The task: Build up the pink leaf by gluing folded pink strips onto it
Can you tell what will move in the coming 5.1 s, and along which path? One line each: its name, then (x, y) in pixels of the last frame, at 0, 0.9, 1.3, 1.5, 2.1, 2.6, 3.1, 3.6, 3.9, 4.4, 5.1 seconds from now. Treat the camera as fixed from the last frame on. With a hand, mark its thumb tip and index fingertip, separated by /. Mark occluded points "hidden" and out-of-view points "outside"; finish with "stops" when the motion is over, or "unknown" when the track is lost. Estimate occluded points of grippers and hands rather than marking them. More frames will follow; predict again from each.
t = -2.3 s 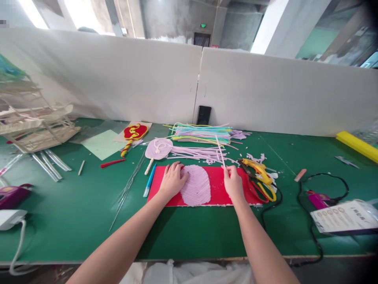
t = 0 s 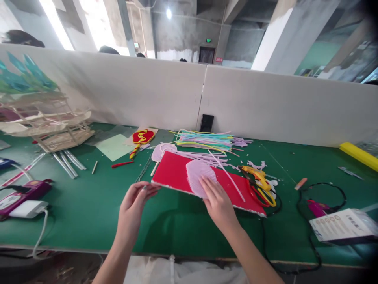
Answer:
pink pipe-cleaner leaf: (201, 177) (206, 163) (201, 172) (199, 177) (196, 191) stops
red rectangular board: (207, 182) (213, 171) (208, 178) (207, 182) (206, 193) stops
pink pipe-cleaner strip: (227, 175) (236, 168) stops
left hand: (148, 187)/(149, 185) (212, 217)/(207, 196) (187, 198)/(181, 183) (176, 193)/(172, 181) (156, 199)/(156, 190) (179, 206)/(180, 189) (179, 203)/(179, 187) (179, 206)/(179, 189) (177, 198)/(181, 182) (186, 172)/(189, 166) (155, 174)/(155, 177)
right hand: (208, 195)/(198, 179) (209, 177)/(205, 163) (204, 187)/(198, 172) (203, 193)/(196, 178) (198, 208)/(193, 193) (197, 209)/(195, 192) (219, 195)/(219, 182) (222, 199)/(223, 186) (225, 191)/(226, 178) (215, 167)/(217, 173) (216, 168)/(214, 169)

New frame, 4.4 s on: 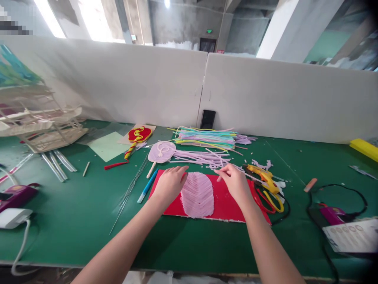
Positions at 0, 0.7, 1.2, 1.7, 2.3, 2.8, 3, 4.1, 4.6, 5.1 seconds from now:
pink pipe-cleaner strip: (240, 170) (240, 170) (240, 170) (240, 170) (232, 165) (226, 161) (217, 164) (204, 160) (205, 161) (201, 161)
blue pen: (148, 185) (153, 178) (153, 181) stops
left hand: (186, 174)/(188, 168) (151, 177)/(151, 179) (173, 175)/(176, 169) (174, 176)/(176, 173) (174, 177)/(176, 174) (175, 176)/(179, 171) (184, 174)/(185, 173) (175, 166)/(178, 167) (173, 165)/(175, 166) (186, 182)/(185, 180)
right hand: (218, 169)/(220, 175) (218, 170)/(216, 171) (217, 171)/(214, 172) (213, 174)/(211, 174) (233, 165)/(231, 167) (232, 161)/(229, 160) (222, 169)/(222, 169) (212, 173)/(213, 177) (212, 174)/(213, 177) (211, 175)/(210, 175)

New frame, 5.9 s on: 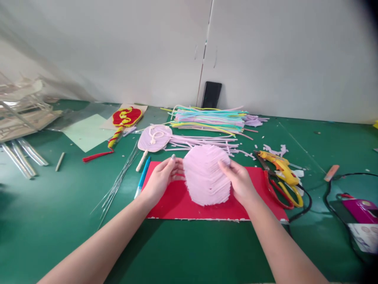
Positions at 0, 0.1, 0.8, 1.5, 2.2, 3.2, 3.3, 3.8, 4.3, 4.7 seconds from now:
pink pipe-cleaner leaf: (207, 174) (213, 167) (213, 167) (213, 167) (213, 169) (210, 172) (210, 175) (209, 175) (213, 169) (214, 168)
left hand: (179, 158)/(184, 163) (186, 164)/(190, 171) (191, 173)/(188, 178) (192, 173)/(190, 179) (189, 170)/(188, 179) (179, 163)/(180, 170) (180, 163)/(181, 170) (181, 165)/(182, 171) (191, 173)/(190, 181) (191, 174)/(189, 183)
right hand: (219, 164)/(215, 158) (226, 159)/(222, 154) (227, 159)/(223, 152) (226, 159)/(222, 153) (225, 159)/(221, 154) (223, 161)/(219, 156) (223, 162)/(218, 156) (222, 162)/(217, 156) (227, 159)/(223, 153) (228, 158)/(224, 151)

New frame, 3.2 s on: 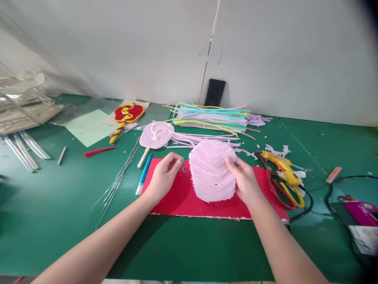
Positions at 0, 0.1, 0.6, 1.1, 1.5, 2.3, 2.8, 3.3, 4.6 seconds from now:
pink pipe-cleaner leaf: (213, 170) (212, 173) (212, 173) (216, 167) (217, 166) (218, 164) (219, 162) (220, 162) (217, 155)
left hand: (182, 160)/(183, 167) (183, 160)/(184, 167) (184, 162)/(185, 168) (193, 170)/(192, 178) (193, 172)/(192, 180) (195, 175)/(195, 183) (196, 175)/(195, 183) (198, 177)/(196, 184) (202, 183)/(201, 190)
right hand: (226, 159)/(222, 154) (226, 160)/(221, 154) (225, 160)/(220, 155) (230, 157)/(226, 152) (231, 156)/(227, 150) (232, 155)/(228, 148) stops

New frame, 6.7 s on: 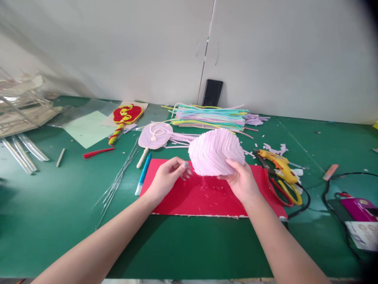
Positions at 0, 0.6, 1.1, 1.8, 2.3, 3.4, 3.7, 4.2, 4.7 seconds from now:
left hand: (189, 163)/(187, 170) (188, 163)/(187, 172) (194, 169)/(194, 176) (196, 173)/(196, 180) (194, 173)/(192, 181) (193, 168)/(193, 176) (191, 166)/(190, 172) (194, 172)/(192, 178) (192, 167)/(192, 174)
right hand: (227, 160)/(227, 148) (225, 161)/(225, 150) (226, 161)/(227, 150) (221, 161)/(223, 151) (224, 160)/(225, 153) (224, 159)/(224, 152) (221, 161)/(222, 154) stops

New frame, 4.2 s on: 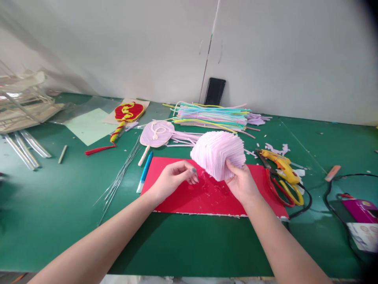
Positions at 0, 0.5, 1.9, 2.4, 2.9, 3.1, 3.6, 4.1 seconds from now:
right hand: (226, 159)/(226, 152) (223, 160)/(223, 153) (225, 159)/(227, 151) (222, 160)/(222, 152) (219, 161)/(219, 152) (220, 160)/(221, 151) (220, 161)/(221, 151) (218, 162)/(219, 152)

